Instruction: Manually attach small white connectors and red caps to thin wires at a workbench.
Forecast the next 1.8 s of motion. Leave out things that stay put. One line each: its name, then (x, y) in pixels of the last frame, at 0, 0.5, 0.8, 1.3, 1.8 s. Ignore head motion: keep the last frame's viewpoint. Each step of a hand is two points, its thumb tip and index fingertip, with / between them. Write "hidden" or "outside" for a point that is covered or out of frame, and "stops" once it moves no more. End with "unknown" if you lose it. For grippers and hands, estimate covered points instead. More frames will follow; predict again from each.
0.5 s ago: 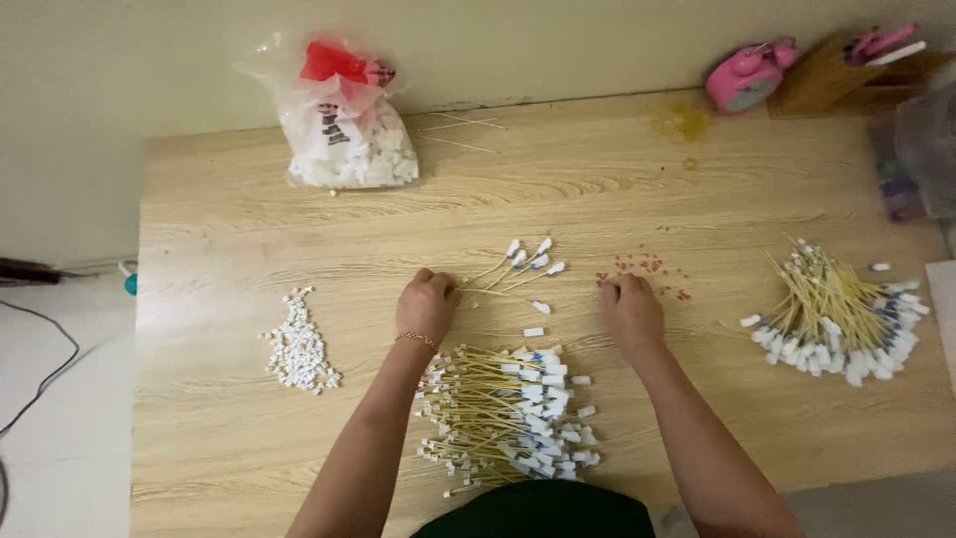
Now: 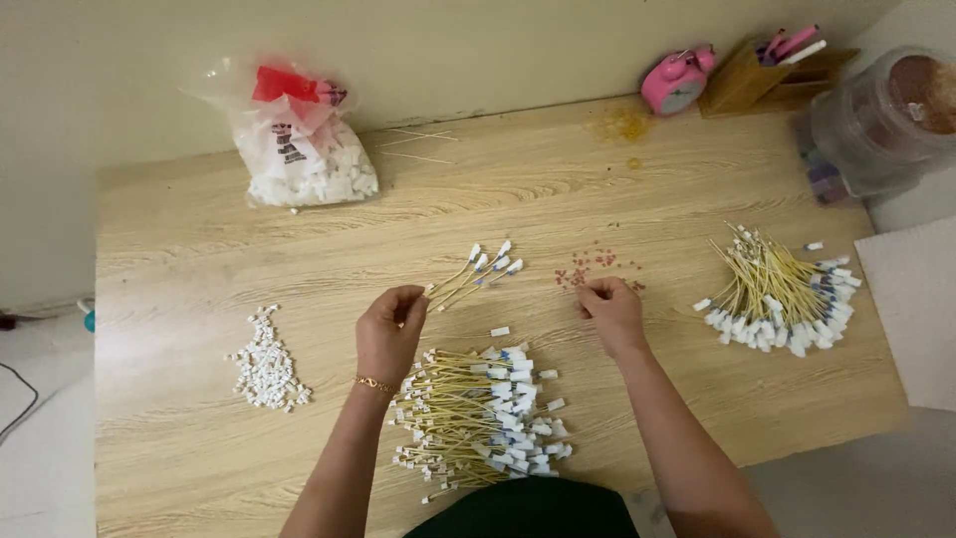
thin yellow wire with white connector: (460, 288) (459, 293) (456, 308) (457, 324) (464, 324)
small red cap: (580, 290) (504, 297) (472, 311) (460, 321) (475, 321)
left hand: (424, 300)/(421, 292) (431, 305)/(429, 299) (435, 315)/(436, 311) (443, 319)/(452, 318) (446, 322)/(446, 311)
right hand: (581, 286)/(584, 289) (517, 299)/(507, 296) (481, 320)/(472, 319) (471, 328)/(464, 327) (480, 327)/(478, 322)

